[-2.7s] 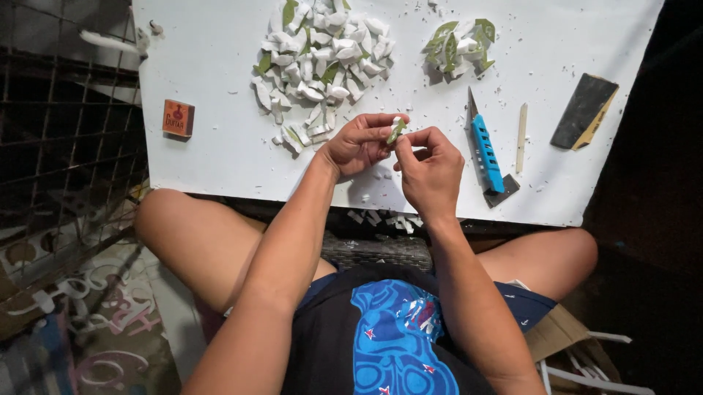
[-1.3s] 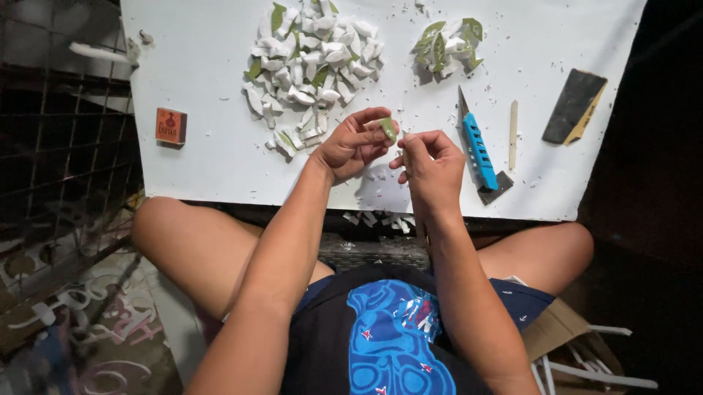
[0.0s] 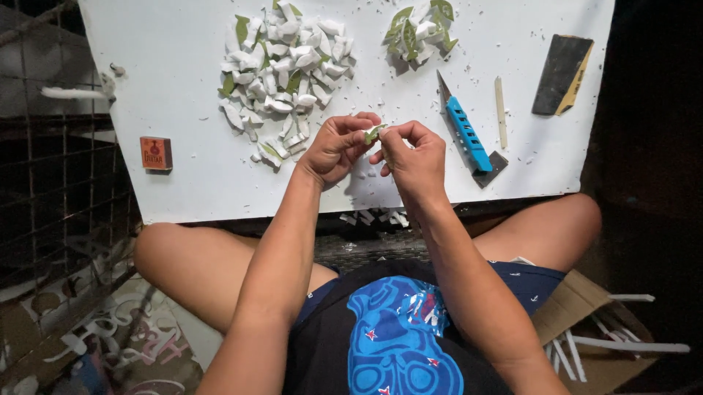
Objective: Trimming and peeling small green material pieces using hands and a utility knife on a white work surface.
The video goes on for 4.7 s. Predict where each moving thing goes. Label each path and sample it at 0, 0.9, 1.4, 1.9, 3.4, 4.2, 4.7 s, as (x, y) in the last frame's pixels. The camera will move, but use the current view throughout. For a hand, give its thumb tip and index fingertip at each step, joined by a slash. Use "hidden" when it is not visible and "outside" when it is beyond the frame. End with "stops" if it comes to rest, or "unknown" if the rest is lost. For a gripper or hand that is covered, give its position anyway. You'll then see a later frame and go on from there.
blue utility knife: (466, 127) (466, 127) (466, 127) (466, 127) (396, 182) (394, 179) (390, 181)
right hand: (383, 135)/(382, 140) (376, 138)/(374, 143) (385, 137)/(383, 144) (381, 138)/(380, 144) (389, 207)/(401, 175) (391, 201)/(400, 169) (388, 201)/(394, 176)

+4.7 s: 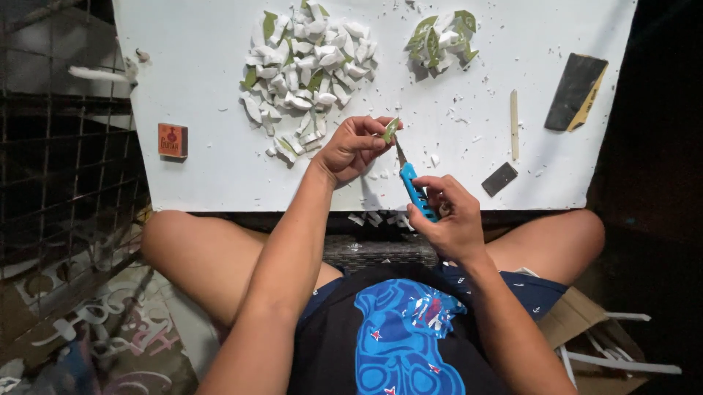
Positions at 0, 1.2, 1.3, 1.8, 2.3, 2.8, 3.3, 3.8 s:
blue utility knife: (414, 185) (444, 150) (446, 144) (422, 165) stops
wooden-handled carving tool: hidden hidden hidden (490, 171) (489, 162) stops
green and white foam leaf with carved veins: (390, 131) (391, 130) (389, 129) (390, 129) (405, 116) (437, 53) (444, 36) hidden
left hand: (384, 145)/(381, 130) (382, 144)/(380, 129) (381, 143)/(379, 129) (384, 140)/(380, 130) (398, 123)/(400, 103) (438, 62)/(428, 49) (453, 51)/(439, 27) (321, 120)/(314, 111)
right hand: (404, 206)/(413, 182) (435, 164)/(444, 144) (437, 159)/(447, 139) (466, 109)/(472, 117) (466, 106)/(474, 115) (465, 106)/(472, 115) stops

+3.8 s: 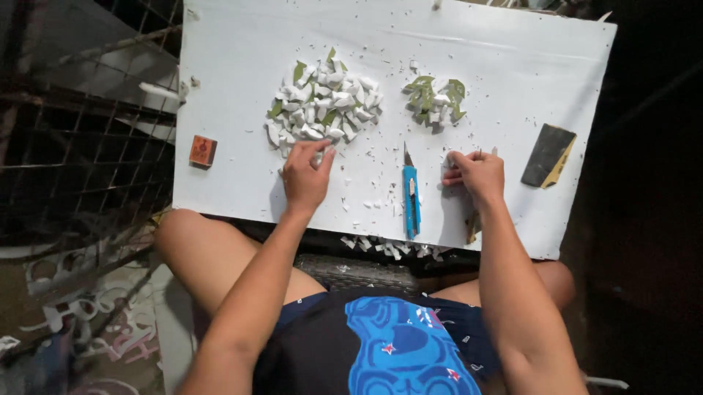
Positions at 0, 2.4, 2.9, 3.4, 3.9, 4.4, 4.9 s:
blue utility knife: (411, 194) (411, 194) (411, 194) (448, 181) (422, 173) (420, 179) (412, 174)
wooden-handled carving tool: (469, 205) hidden hidden hidden hidden (460, 176) (449, 187)
plain green and white foam leaf: (319, 158) (371, 163) (380, 163) (396, 158) (385, 170) (387, 160) (384, 161)
left hand: (334, 153)/(330, 144) (364, 166)/(378, 145) (371, 166)/(377, 148) (394, 159)/(395, 152) (380, 172)/(388, 168) (382, 166)/(386, 154) (377, 160)/(384, 158)

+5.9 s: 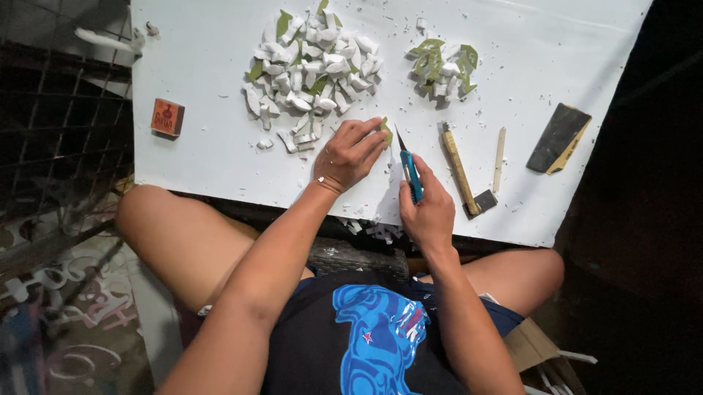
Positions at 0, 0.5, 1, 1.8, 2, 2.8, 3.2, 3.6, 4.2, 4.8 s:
blue utility knife: (410, 172) (411, 173) (412, 173) (406, 176) (402, 178) (399, 198) (446, 187) (483, 132) (492, 140) (499, 145)
right hand: (404, 184)/(414, 154) (406, 184)/(410, 155) (409, 184)/(410, 155) (403, 188)/(407, 159) (400, 190)/(407, 161) (395, 212)/(403, 185) (437, 195)/(449, 169) (476, 141)/(492, 120) (484, 150)/(505, 129) (447, 149)/(456, 139)

